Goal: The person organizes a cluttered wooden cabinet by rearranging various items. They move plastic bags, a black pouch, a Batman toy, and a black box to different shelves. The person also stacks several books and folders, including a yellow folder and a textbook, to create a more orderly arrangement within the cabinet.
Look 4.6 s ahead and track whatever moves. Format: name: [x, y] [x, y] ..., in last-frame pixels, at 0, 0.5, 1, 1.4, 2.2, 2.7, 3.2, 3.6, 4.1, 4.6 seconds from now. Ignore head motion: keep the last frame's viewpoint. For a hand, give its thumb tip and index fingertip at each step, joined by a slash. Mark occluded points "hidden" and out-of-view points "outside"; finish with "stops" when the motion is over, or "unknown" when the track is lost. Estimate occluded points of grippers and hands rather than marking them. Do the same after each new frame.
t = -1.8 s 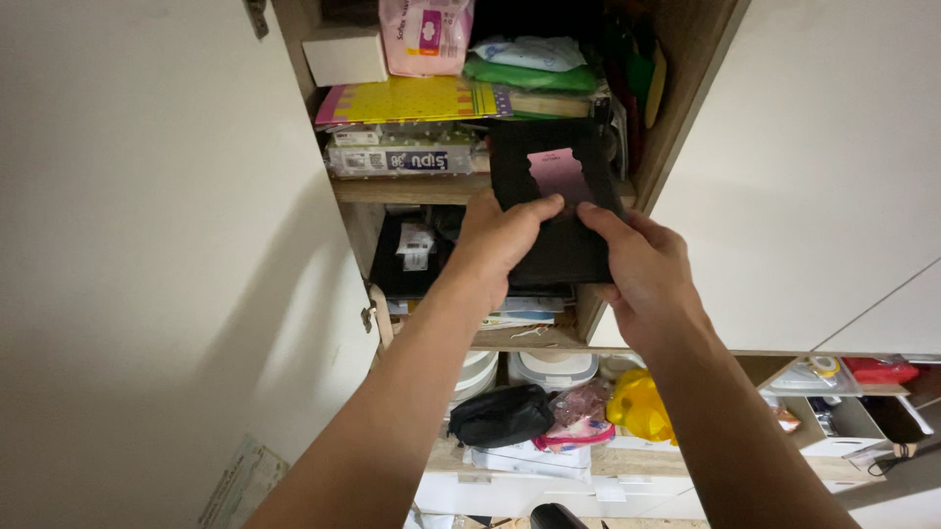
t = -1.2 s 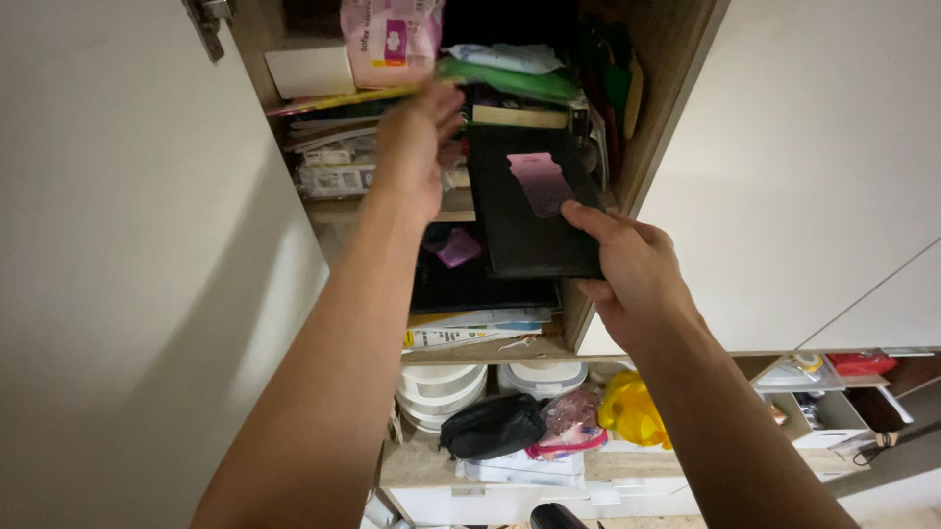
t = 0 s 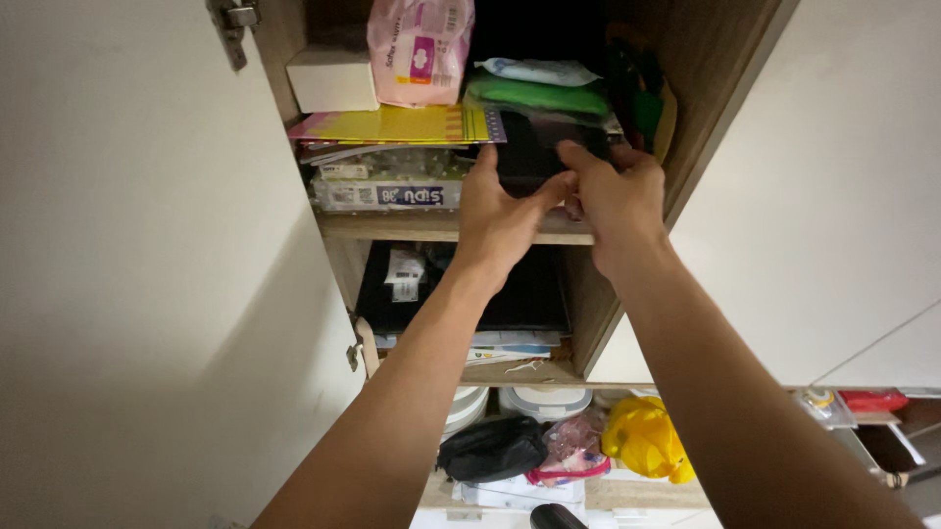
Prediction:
black notebook with pink label: [538, 151] [545, 144] [562, 129] [549, 136] [528, 140] stops
small pink plastic packet: [464, 268] [464, 268] [464, 268] [464, 268] [464, 268] [464, 268] [483, 287] [474, 290] [477, 300] [489, 302]
Batman toy: hidden hidden hidden hidden hidden [451, 269] [451, 269] [451, 269] [451, 269] [476, 287]
left hand: [579, 176]/[544, 147] [577, 159]/[528, 140] [509, 233]/[533, 160] [525, 235]/[525, 141] [506, 291]/[483, 209] [469, 336]/[458, 305] [492, 305]/[469, 276] [469, 302]/[449, 294] [493, 314]/[436, 259] [490, 309]/[457, 264]
right hand: [573, 143]/[587, 154] [587, 172]/[585, 141] [572, 245]/[587, 156] [554, 230]/[576, 141] [558, 279]/[550, 184] [550, 314]/[528, 245] [560, 322]/[537, 270] [554, 317]/[536, 266] [550, 313]/[537, 272] [539, 309]/[536, 271]

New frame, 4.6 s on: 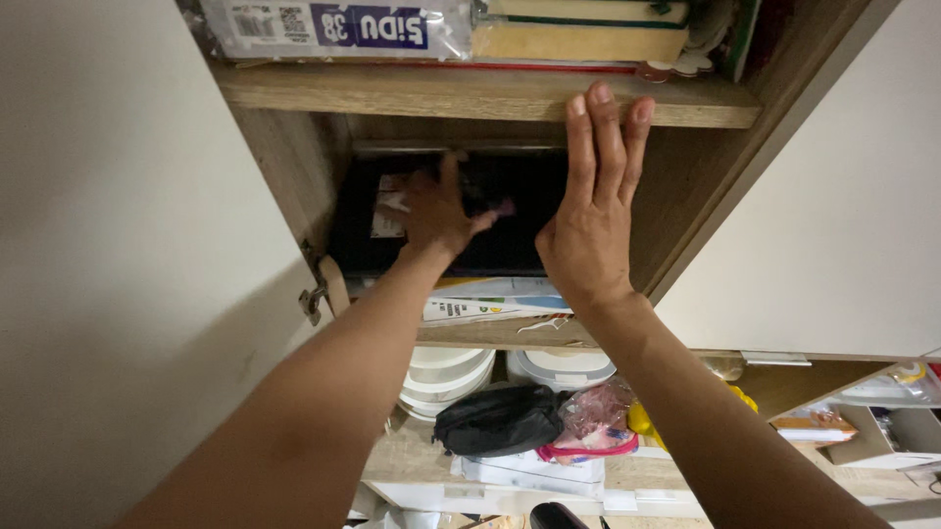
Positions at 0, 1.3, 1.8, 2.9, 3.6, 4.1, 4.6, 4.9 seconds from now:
small pink plastic packet: [494, 207] [476, 256] [488, 234] [401, 126] outside outside outside outside
Batman toy: [476, 185] [495, 218] [548, 208] outside hidden hidden hidden hidden
left hand: [496, 220]/[452, 153] [471, 263]/[458, 237] [458, 240]/[447, 232] [400, 71]/[436, 79] outside outside outside outside
right hand: [573, 199]/[580, 106] [489, 269]/[548, 216] [515, 229]/[564, 212] [444, 56]/outside unknown

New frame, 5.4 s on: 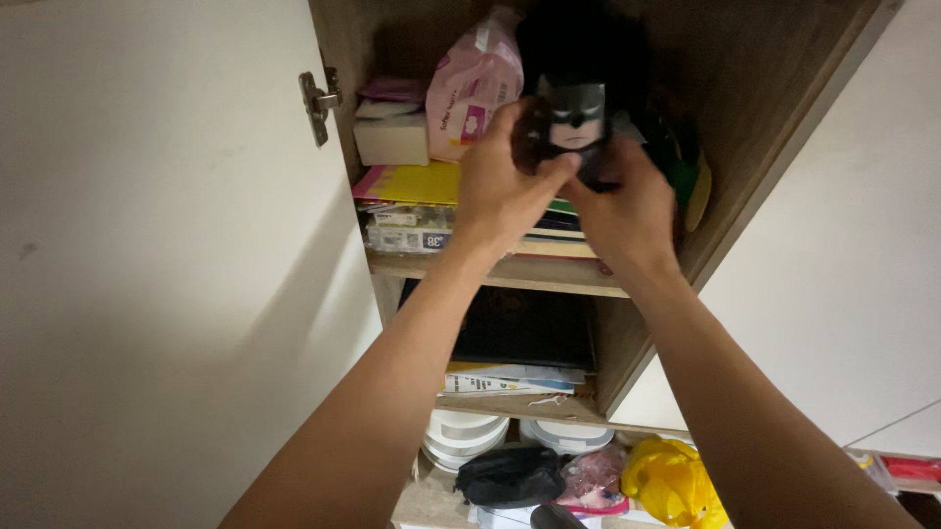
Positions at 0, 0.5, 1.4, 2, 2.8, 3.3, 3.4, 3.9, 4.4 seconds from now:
Batman toy: [575, 135] [539, 146] [531, 145] hidden hidden hidden hidden hidden hidden
black document folder with gold emblem: [512, 325] [512, 325] [512, 325] [493, 326] [514, 330] [510, 333] [511, 333] [524, 404] [532, 489]
left hand: [573, 161]/[541, 108] [534, 164]/[505, 121] [475, 347]/[475, 335] [489, 367]/[457, 376] [492, 352]/[488, 358] [498, 361]/[494, 359] [491, 373]/[489, 371] [478, 467]/[480, 450] outside
right hand: [560, 176]/[586, 160] [530, 181]/[559, 162] [563, 287]/[565, 285] [536, 367]/[546, 347] [570, 368]/[574, 367] [581, 366]/[569, 366] [583, 372]/[570, 370] [598, 472]/[587, 453] outside/[606, 526]

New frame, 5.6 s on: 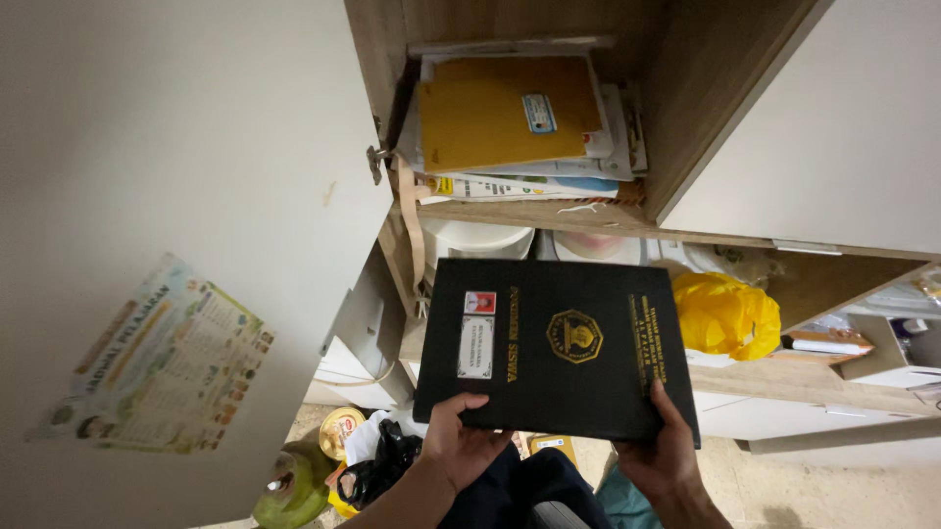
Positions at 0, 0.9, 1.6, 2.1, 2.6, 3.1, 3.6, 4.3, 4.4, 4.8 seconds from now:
black document folder with gold emblem: [556, 344] [511, 264] [501, 248] [500, 232] stops
stack of yellow-brown notebooks: [507, 112] [507, 112] [507, 112] [507, 112] [498, 111] [503, 93] [505, 76] [526, 163] [525, 174] [527, 215]
left hand: [481, 398]/[493, 390] [455, 257]/[464, 252] [446, 223]/[461, 221] [458, 207]/[461, 210] [483, 145]/[480, 146] [482, 104]/[496, 116] [479, 90]/[487, 92] [477, 181]/[482, 174] [488, 200]/[482, 183] [491, 248]/[480, 206]
right hand: [658, 384]/[638, 378] [582, 271]/[578, 268] [599, 244]/[571, 235] [577, 203]/[576, 207] [574, 158]/[574, 159] [595, 107]/[590, 108] [591, 98]/[577, 100] [583, 219]/[565, 214] [577, 247]/[563, 241] [610, 275]/[616, 250]

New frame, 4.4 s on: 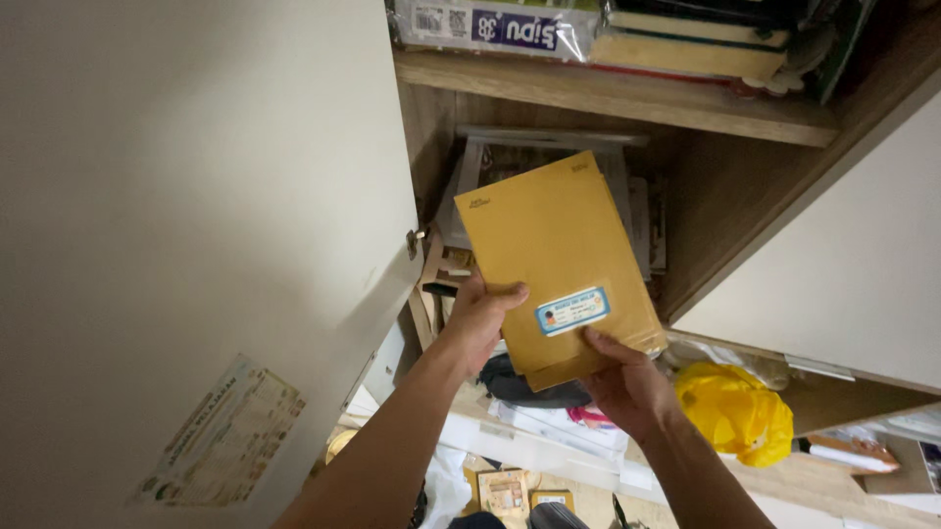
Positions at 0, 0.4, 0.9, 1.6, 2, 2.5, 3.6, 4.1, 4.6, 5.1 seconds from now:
stack of yellow-brown notebooks: [559, 269] [557, 289] [597, 314] [611, 242] [599, 246] [555, 267] [491, 298] [469, 339] [454, 413] [493, 425]
illustrated Agama Islam textbooks: [507, 162] [507, 162] [507, 162] [507, 162] [507, 162] [507, 162] [538, 206] [569, 208] [633, 367] [737, 441]
left hand: [526, 285]/[522, 267] [525, 325]/[519, 288] [550, 353]/[538, 307] [545, 274]/[529, 238] [537, 277]/[526, 255] [497, 289]/[502, 271] [458, 335]/[467, 326] [428, 384]/[440, 375] [417, 454]/[428, 442] [461, 455]/[469, 450]
right hand: [596, 330]/[585, 321] [623, 358]/[631, 335] [602, 392]/[607, 369] [600, 304]/[604, 296] [596, 304]/[609, 295] [575, 327]/[580, 300] [580, 236]/[588, 228] [622, 253]/[651, 221] [704, 359]/[716, 336] [831, 447]/[824, 439]

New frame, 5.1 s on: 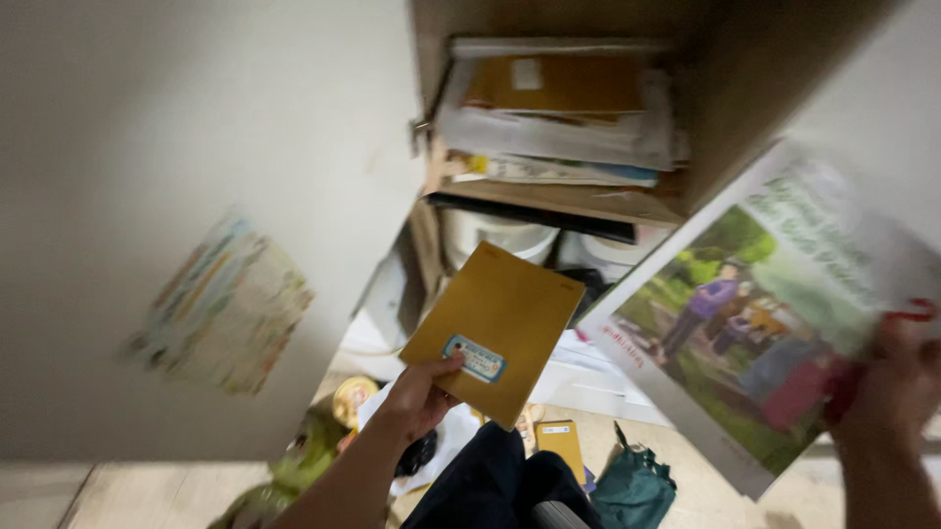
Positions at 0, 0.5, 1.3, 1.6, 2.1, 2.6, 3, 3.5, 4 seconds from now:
stack of yellow-brown notebooks: [494, 332] [640, 296] [660, 299] [667, 283] [665, 307] [678, 306] [667, 256] hidden hidden
illustrated Agama Islam textbooks: [772, 316] [767, 416] [767, 406] [765, 401] [757, 410] [762, 423] [769, 400] [741, 362] [722, 367]
left hand: [458, 354]/[467, 353] [606, 343]/[614, 342] [632, 329]/[632, 328] [646, 302]/[656, 306] [634, 345]/[638, 349] [647, 329]/[645, 329] [659, 253]/[659, 246] [668, 239]/[670, 238] [655, 250]/[661, 251]
right hand: [881, 321]/[871, 315] [826, 466]/[813, 448] [827, 478]/[818, 457] [825, 472]/[814, 452] [818, 484]/[811, 470] [817, 496]/[813, 482] [816, 471]/[802, 451] [820, 419]/[818, 402] [806, 401]/[792, 388]

